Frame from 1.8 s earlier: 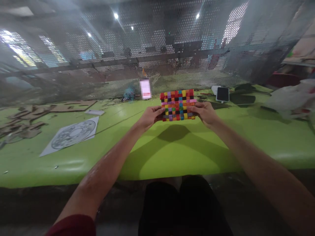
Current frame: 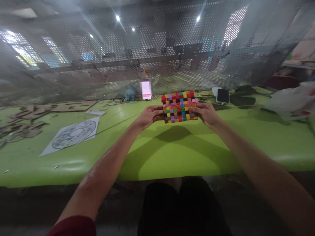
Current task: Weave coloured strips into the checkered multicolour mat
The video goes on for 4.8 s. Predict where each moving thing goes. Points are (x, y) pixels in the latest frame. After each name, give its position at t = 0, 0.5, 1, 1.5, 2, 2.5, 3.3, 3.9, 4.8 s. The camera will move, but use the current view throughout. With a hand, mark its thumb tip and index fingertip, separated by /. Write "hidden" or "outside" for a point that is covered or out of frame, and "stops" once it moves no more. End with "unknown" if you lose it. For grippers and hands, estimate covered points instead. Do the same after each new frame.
left hand: (166, 110)/(166, 109) (166, 111)/(166, 109) (168, 108)/(167, 109) (171, 115)/(166, 100) (169, 110)/(167, 103) (169, 114)/(169, 106) (170, 113)/(169, 107) (168, 110)/(166, 114) (169, 111)/(166, 112)

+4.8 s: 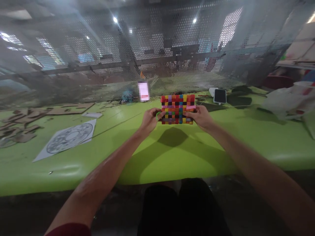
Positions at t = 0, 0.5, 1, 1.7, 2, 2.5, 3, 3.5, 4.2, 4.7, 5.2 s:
left hand: (167, 112)/(163, 113) (163, 107)/(160, 109) (165, 108)/(168, 115) (166, 114)/(165, 111) (167, 116)/(166, 113) (169, 117)/(166, 113) (174, 118)/(171, 115) (177, 121)/(173, 118) (173, 119)/(169, 116) stops
right hand: (181, 113)/(182, 111) (183, 108)/(187, 111) (184, 107)/(185, 109) unknown

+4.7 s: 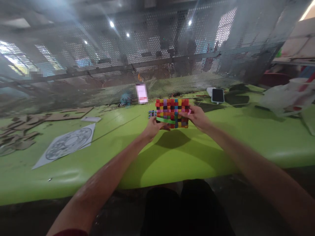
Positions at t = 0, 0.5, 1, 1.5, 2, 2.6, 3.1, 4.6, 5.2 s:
left hand: (172, 121)/(168, 119) (173, 122)/(169, 119) (164, 115)/(164, 111) (171, 118)/(167, 115) (169, 117)/(168, 114) (167, 114)/(166, 115) (173, 117)/(171, 117) (173, 125)/(171, 122) (170, 123)/(169, 116)
right hand: (178, 114)/(177, 109) (177, 114)/(179, 113) (178, 114)/(182, 112) (176, 118)/(178, 115) (181, 114)/(181, 107) (185, 109)/(182, 107) (178, 114)/(179, 113) (176, 115)/(178, 115) (178, 113)/(179, 113)

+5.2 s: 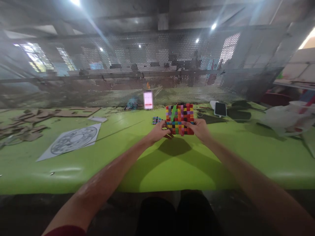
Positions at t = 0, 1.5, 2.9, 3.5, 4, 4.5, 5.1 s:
left hand: (173, 131)/(172, 124) (174, 132)/(174, 126) (174, 125)/(172, 123) (174, 125)/(173, 123) (174, 124)/(172, 122) (173, 123)/(171, 122) (175, 125)/(173, 123)
right hand: (181, 122)/(182, 122) (182, 120)/(184, 119) (181, 120)/(182, 127) (180, 124)/(183, 126) (179, 126)/(183, 129) unknown

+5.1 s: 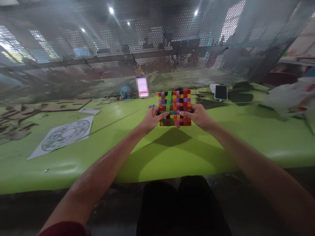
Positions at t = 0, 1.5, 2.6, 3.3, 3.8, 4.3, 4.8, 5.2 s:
multicolour woven mat: (175, 108) (172, 108) (171, 108) (174, 108) (175, 107) (175, 108) (173, 105) (168, 110)
left hand: (172, 112)/(171, 110) (174, 113)/(170, 109) (174, 113)/(170, 109) (171, 113)/(169, 109) (174, 116)/(165, 122) (175, 117)/(169, 122) (172, 110)/(168, 109) (172, 110)/(161, 104)
right hand: (177, 114)/(180, 114) (176, 115)/(177, 116) (175, 113)/(176, 114) (179, 108)/(180, 107) (184, 104)/(184, 102) (184, 104)/(184, 102) (180, 107)/(182, 104) (175, 113)/(176, 109)

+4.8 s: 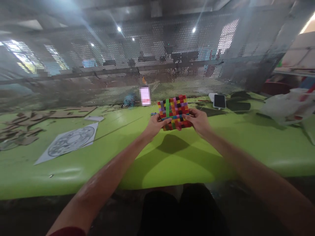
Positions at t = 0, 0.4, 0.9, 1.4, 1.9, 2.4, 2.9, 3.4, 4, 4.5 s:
multicolour woven mat: (174, 113) (169, 117) (172, 122) (174, 117) (175, 118) (174, 118) (177, 114) (176, 113) (174, 113) (173, 116)
left hand: (173, 118)/(169, 116) (173, 118)/(162, 112) (174, 128)/(173, 120) (170, 125)/(170, 116) (170, 122)/(167, 114) (172, 121)/(169, 115) (169, 119)/(164, 114) (171, 120)/(169, 117) (170, 123)/(173, 117) (171, 123)/(171, 119)
right hand: (180, 115)/(182, 112) (176, 120)/(177, 117) (177, 126)/(174, 121) (181, 120)/(178, 115) (181, 119)/(180, 116) (178, 122)/(179, 113) (181, 116)/(182, 111) (180, 116)/(180, 110) (177, 118)/(179, 113) (175, 120)/(177, 116)

